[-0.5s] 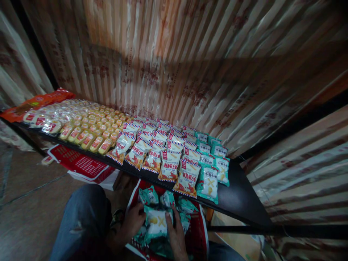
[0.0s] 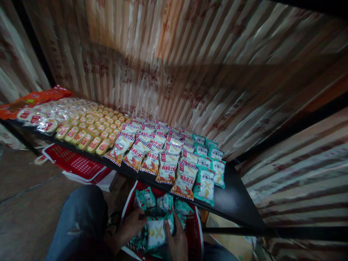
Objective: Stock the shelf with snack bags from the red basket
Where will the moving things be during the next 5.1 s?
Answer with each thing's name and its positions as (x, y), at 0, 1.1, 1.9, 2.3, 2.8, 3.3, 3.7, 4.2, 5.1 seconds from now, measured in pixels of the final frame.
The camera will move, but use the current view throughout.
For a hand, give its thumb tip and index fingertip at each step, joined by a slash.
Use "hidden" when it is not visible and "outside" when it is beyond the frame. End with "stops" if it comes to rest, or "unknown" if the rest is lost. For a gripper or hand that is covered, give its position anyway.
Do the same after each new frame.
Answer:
teal and white snack bag: (157, 232) (184, 238) (173, 226) (173, 227) (170, 230) (163, 228) (165, 230) (165, 232) (171, 232)
right hand: (167, 221)/(171, 211) (197, 231)/(187, 223) (185, 228)/(180, 216) (180, 231)/(182, 216) (181, 230)/(176, 221) (175, 232)/(170, 226) (177, 232)/(171, 233) (173, 233)/(170, 226) (175, 243)/(174, 222)

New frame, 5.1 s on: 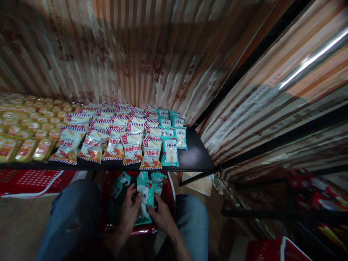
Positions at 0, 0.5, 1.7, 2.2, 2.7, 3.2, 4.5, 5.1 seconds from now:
teal and white snack bag: (145, 201) (149, 199) (165, 187) (183, 182) (190, 179) (193, 173) (196, 165) (196, 162)
left hand: (140, 193)/(135, 185) (147, 193)/(144, 189) unknown
right hand: (148, 207)/(147, 192) (154, 204)/(154, 190) (170, 194)/(165, 186) (189, 188)/(182, 184) (196, 191)/(194, 182) (201, 184)/(198, 177) (199, 176)/(203, 169) (202, 173)/(203, 166)

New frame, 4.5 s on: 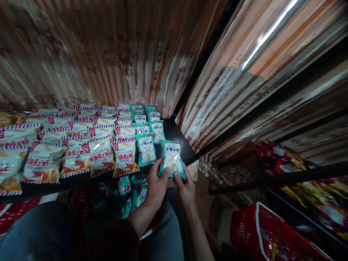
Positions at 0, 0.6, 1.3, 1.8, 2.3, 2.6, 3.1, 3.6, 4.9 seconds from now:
teal and white snack bag: (172, 159) (173, 156) (173, 145) (166, 140) (164, 139) stops
left hand: (167, 168)/(163, 160) (168, 166)/(164, 157) (171, 160)/(164, 147) (169, 155)/(165, 144) (169, 155)/(165, 143) (171, 156)/(166, 142) (172, 157)/(171, 143) (171, 155)/(168, 142) (170, 154)/(162, 143)
right hand: (175, 171)/(181, 161) (179, 166)/(181, 158) (176, 154)/(180, 147) (170, 149)/(171, 143) (167, 149)/(167, 143) (168, 150)/(168, 143) (166, 148)/(168, 138) (168, 145)/(170, 137) (167, 136)/(165, 132)

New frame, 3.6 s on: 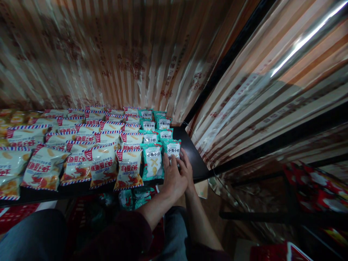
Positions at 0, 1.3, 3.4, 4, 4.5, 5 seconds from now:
left hand: (181, 172)/(178, 155) (180, 171)/(170, 155) unknown
right hand: (177, 159)/(180, 148) (177, 148)/(175, 143) (175, 193)/(169, 185) (122, 224)/(119, 218) (118, 224)/(117, 221) (86, 214)/(85, 217)

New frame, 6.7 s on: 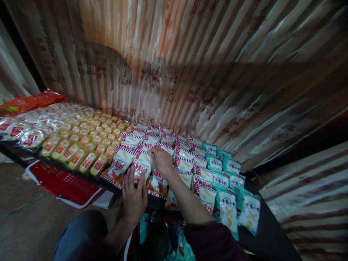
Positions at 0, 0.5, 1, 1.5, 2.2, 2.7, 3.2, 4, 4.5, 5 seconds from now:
left hand: (142, 184)/(145, 170) (144, 184)/(145, 169) (137, 186)/(136, 172) (136, 185)/(130, 172) (141, 188)/(141, 175) (141, 188)/(141, 175) (144, 189)/(146, 176) (150, 200)/(153, 188) (158, 249)/(162, 235) (159, 235)/(157, 221)
right hand: (151, 153)/(150, 155) (151, 154)/(148, 153) (146, 160)/(140, 156) (135, 156)/(129, 154) (141, 182)/(142, 169) (144, 195)/(148, 179) (145, 197)/(149, 180) (148, 218)/(154, 198) outside/(162, 244) outside/(168, 250)

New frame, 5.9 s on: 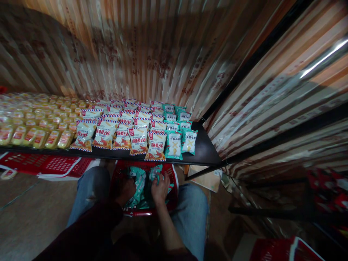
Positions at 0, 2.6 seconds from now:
teal and white snack bag: (139, 182) (150, 184)
left hand: (137, 185)/(134, 182) (145, 176)/(147, 174)

